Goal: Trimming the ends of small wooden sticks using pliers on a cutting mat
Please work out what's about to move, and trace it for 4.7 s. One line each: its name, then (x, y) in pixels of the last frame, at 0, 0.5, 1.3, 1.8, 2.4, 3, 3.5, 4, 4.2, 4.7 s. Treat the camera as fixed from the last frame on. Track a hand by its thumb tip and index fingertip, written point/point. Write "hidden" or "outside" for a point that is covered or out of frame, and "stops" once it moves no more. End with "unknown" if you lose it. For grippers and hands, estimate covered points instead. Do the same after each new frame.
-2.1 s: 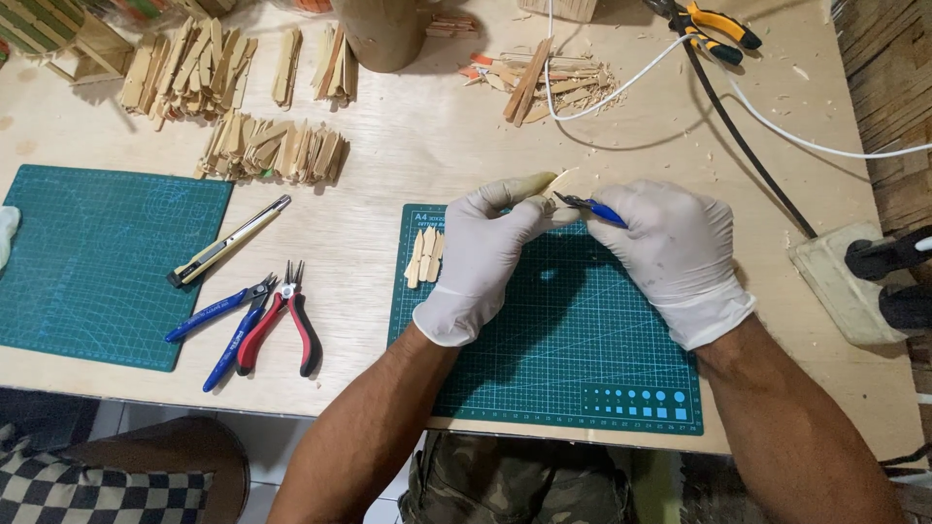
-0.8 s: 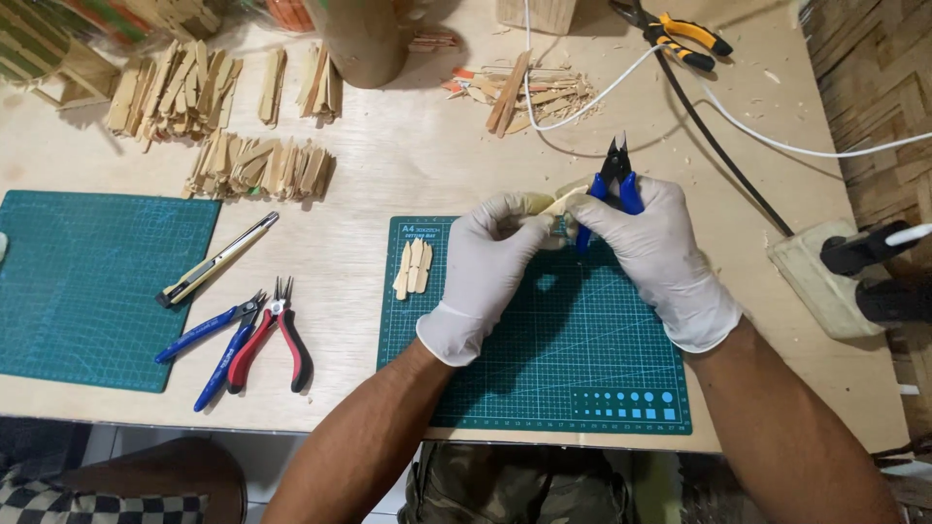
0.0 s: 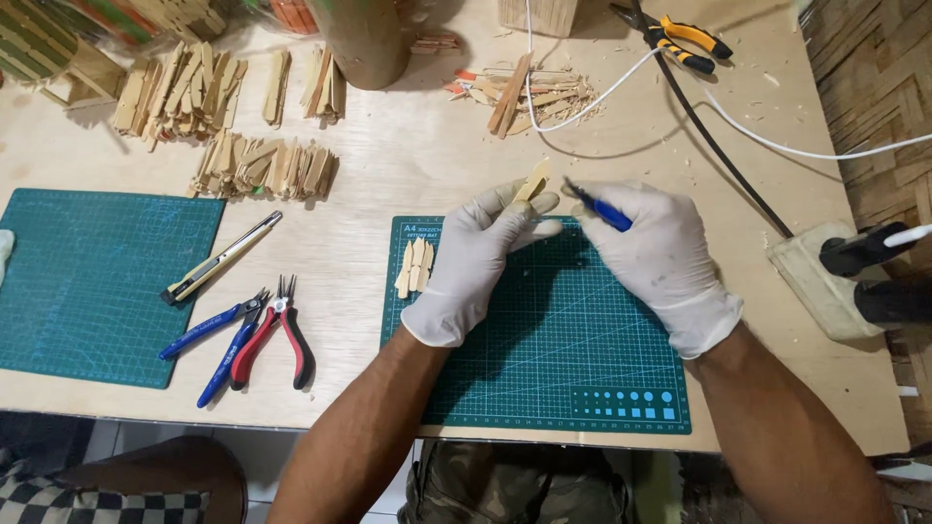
blue-handled flush cutters: (604, 211) (592, 215) (591, 215) (586, 210) (592, 210) (615, 175) (617, 183) (609, 189) (612, 186) (622, 175)
short pale pointed wooden stick: (533, 183) (544, 190) (545, 194) (543, 191) (540, 184) (551, 208) (562, 220) (558, 232) (562, 229) (550, 208)
left hand: (540, 203)/(541, 182) (546, 207)/(551, 187) (544, 216)/(550, 193) (541, 215)/(547, 190) (541, 205)/(547, 181) (573, 228)/(577, 216) (550, 231)/(552, 209) (544, 227)/(548, 222) (543, 229)/(541, 206) (551, 235)/(547, 224)
right hand: (570, 198)/(573, 189) (567, 221)/(567, 211) (575, 217)/(579, 214) (569, 215)/(588, 206) (560, 229)/(570, 167) (566, 195)/(575, 189) (579, 204)/(586, 200) (576, 217)/(585, 223) (574, 212)/(584, 219) (586, 192)/(595, 206)

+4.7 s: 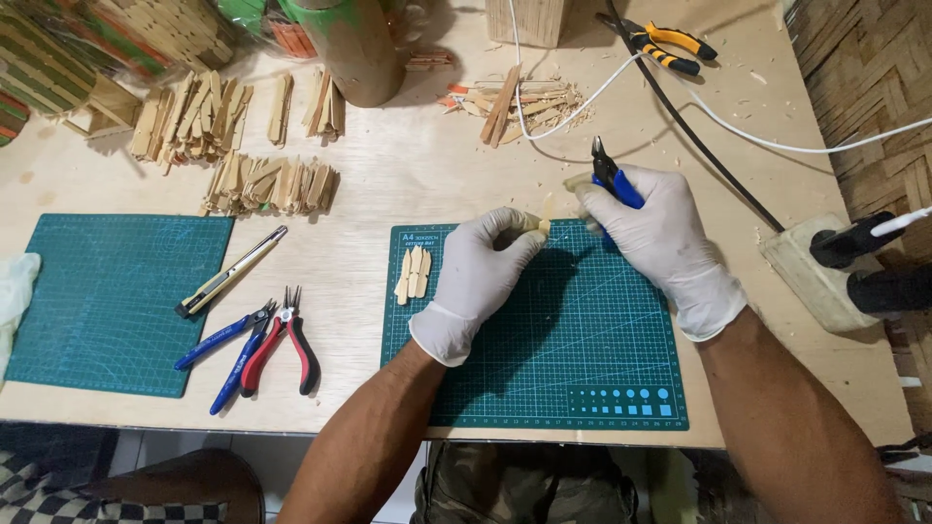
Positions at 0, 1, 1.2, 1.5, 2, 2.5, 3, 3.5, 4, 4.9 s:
blue-handled flush cutters: (612, 178) (596, 201) (597, 202) (594, 202) (594, 203) (592, 203) (591, 204) (590, 205) (618, 179) (624, 174)
short pale pointed wooden stick: (546, 213) (409, 272) stops
tan wooden craft stick: hidden hidden hidden hidden hidden hidden hidden hidden (531, 206) (571, 223)
left hand: (546, 238)/(542, 228) (410, 274)/(401, 270) (302, 231)/(312, 220) (254, 182)/(249, 165) (268, 168)/(271, 169) (296, 177)/(284, 175) (257, 180)/(267, 175) (259, 130)/(253, 130) (543, 196)/(531, 181) (546, 226)/(559, 216)

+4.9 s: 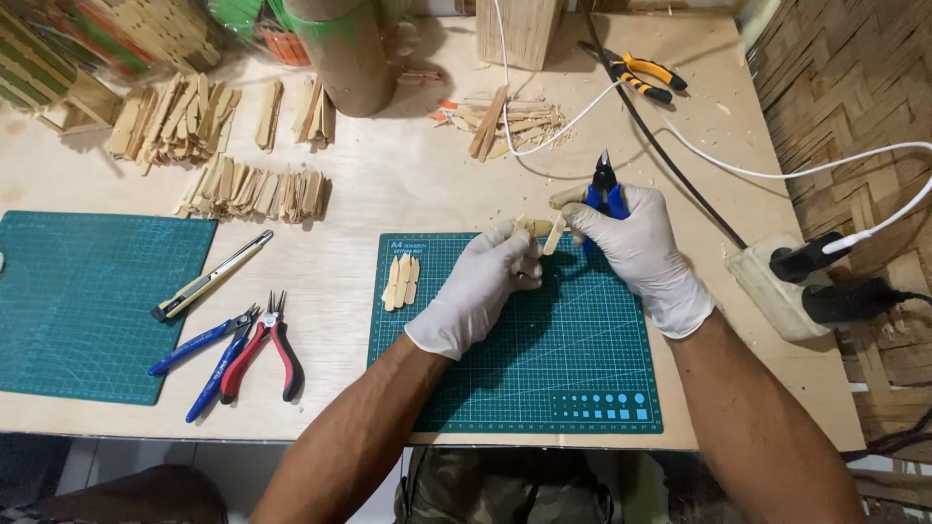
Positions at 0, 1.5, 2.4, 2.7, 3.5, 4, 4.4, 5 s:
blue-handled flush cutters: (604, 189) (607, 191) (602, 190) (570, 227) stops
tan wooden craft stick: (555, 234) (558, 236) (555, 225) (517, 199) (522, 196) stops
small pale wooden stick: (520, 233) (513, 221) (518, 243) (494, 230) stops
left hand: (530, 236)/(542, 228) (541, 235)/(545, 209) (556, 252)/(555, 248) (530, 224)/(536, 216) (525, 224)/(531, 195) (529, 223)/(538, 196) (528, 226)/(532, 191) (537, 224)/(539, 189)
right hand: (548, 204)/(561, 206) (560, 219)/(575, 216) (565, 208)/(569, 214) (540, 218)/(538, 203) (542, 232)/(537, 214) (547, 232)/(540, 219) (547, 236)/(552, 234) (547, 233)/(567, 233)

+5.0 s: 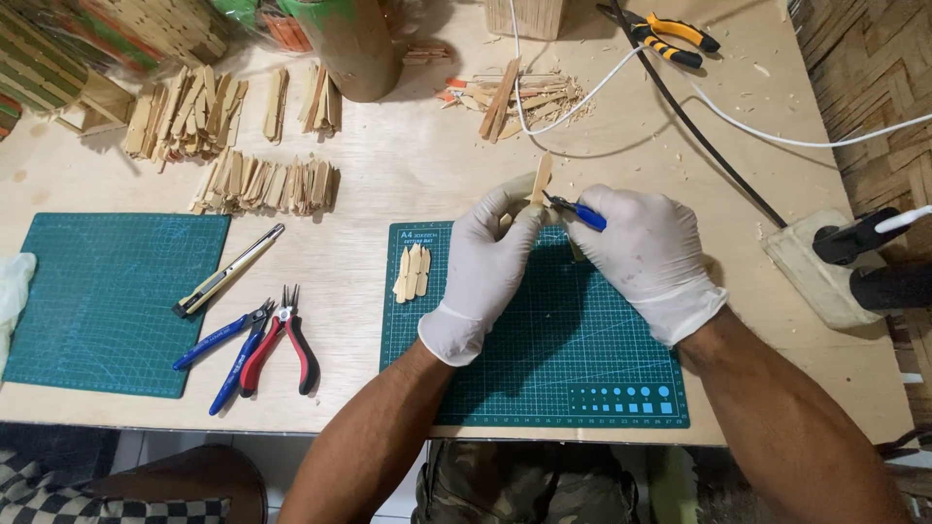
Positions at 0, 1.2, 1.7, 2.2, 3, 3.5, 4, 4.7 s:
left hand: (551, 209)/(552, 171) (543, 209)/(526, 168) (551, 211)/(544, 203) (553, 206)/(544, 191) stops

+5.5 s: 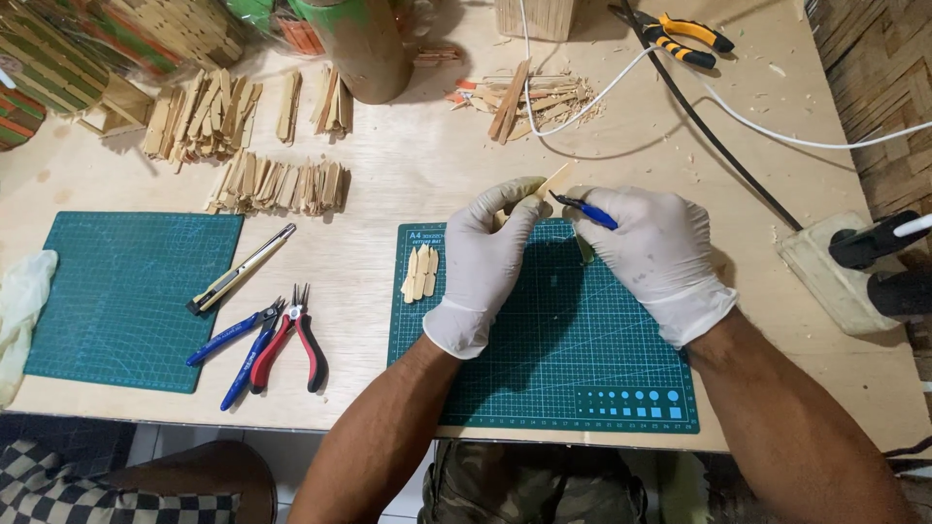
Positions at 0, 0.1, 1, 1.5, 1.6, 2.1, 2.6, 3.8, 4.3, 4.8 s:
blue-handled flush cutters: (591, 213) (591, 212) (587, 215) (587, 217) (587, 215) (587, 215) (580, 214) (594, 216) (631, 172) (637, 156)
tan wooden craft stick: (553, 180) (553, 181) (550, 186) (549, 185) (552, 185) (550, 187) (548, 188) (541, 177) (571, 198) (567, 198)
small pale wooden stick: (499, 220) (500, 220) (503, 218) (502, 219) (503, 218) (503, 219) (498, 218) (495, 215) (528, 238) (525, 234)
left hand: (546, 202)/(542, 178) (545, 203)/(543, 180) (540, 207)/(547, 184) (537, 208)/(546, 185) (537, 208)/(546, 185) (535, 210)/(545, 186) (531, 210)/(542, 189) (543, 202)/(546, 184) (577, 227)/(582, 222) (563, 227)/(571, 213)
right hand: (572, 214)/(572, 210) (574, 212)/(576, 212) (570, 217)/(578, 223) (569, 219)/(580, 219) (570, 220)/(582, 222) (567, 220)/(580, 226) (563, 218)/(592, 221) (569, 215)/(575, 200) (573, 189)/(590, 191) (601, 176)/(592, 159)

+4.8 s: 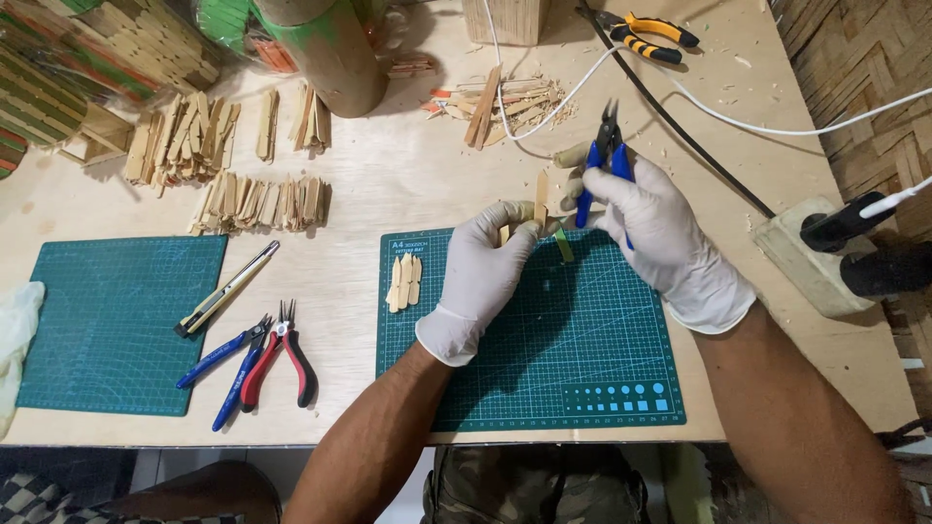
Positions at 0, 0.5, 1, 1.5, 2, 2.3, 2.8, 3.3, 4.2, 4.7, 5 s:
blue-handled flush cutters: (606, 151) (600, 163) (603, 158) (613, 156) (607, 154) (575, 205) (561, 216) stops
tan wooden craft stick: (542, 196) (556, 205) (553, 202) (555, 202) (549, 192) (519, 170) stops
small pale wooden stick: (504, 234) (514, 241) (503, 236) (505, 236) (493, 229) (469, 219) stops
left hand: (540, 225)/(548, 210) (557, 232)/(565, 222) (573, 235)/(567, 217) (569, 238)/(560, 209) (551, 226)/(546, 208) (525, 202)/(514, 185) stops
right hand: (572, 172)/(563, 156) (553, 186)/(566, 184) (556, 182)/(559, 181) (558, 183)/(565, 178) (560, 167)/(561, 174) (542, 189)/(542, 191) (538, 217)/(546, 215) stops

